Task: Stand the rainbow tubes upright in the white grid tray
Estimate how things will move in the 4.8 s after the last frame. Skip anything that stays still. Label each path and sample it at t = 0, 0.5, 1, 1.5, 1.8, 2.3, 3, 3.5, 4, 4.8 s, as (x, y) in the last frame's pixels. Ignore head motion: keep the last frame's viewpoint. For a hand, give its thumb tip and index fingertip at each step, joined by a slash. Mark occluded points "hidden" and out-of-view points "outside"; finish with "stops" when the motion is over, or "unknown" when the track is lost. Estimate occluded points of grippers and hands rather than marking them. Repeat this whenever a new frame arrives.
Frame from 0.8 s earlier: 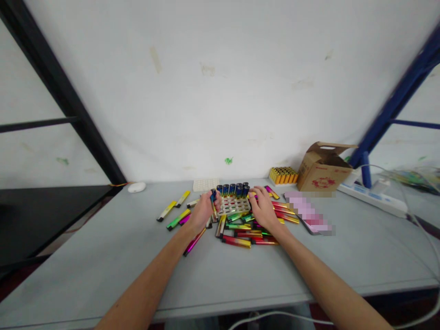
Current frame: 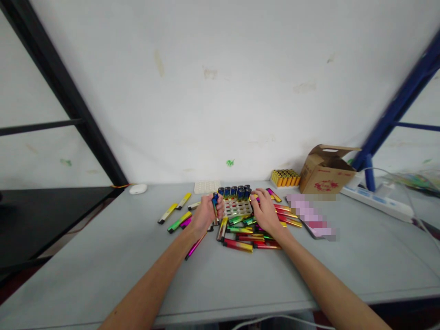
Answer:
blue and yellow rainbow tube: (215, 203) (220, 200) (237, 207) (238, 207) (246, 199) (242, 198) (240, 195) (241, 193) (241, 193) (232, 197)
left hand: (216, 196)/(218, 203) (221, 195)/(227, 197) (244, 217)/(243, 206) (239, 217)/(235, 200) (226, 207)/(215, 184) (226, 217)/(217, 196) (226, 218)/(217, 198) (226, 218)/(217, 197) (227, 217)/(222, 196) (217, 221)/(216, 200)
right hand: (252, 197)/(249, 194) (259, 196)/(255, 189) (244, 209)/(241, 202) (240, 209)/(241, 204) (244, 202)/(245, 198) (239, 203)/(238, 197) (241, 196)/(238, 189) (249, 200)/(253, 178) (243, 215)/(244, 192) (235, 220)/(237, 196)

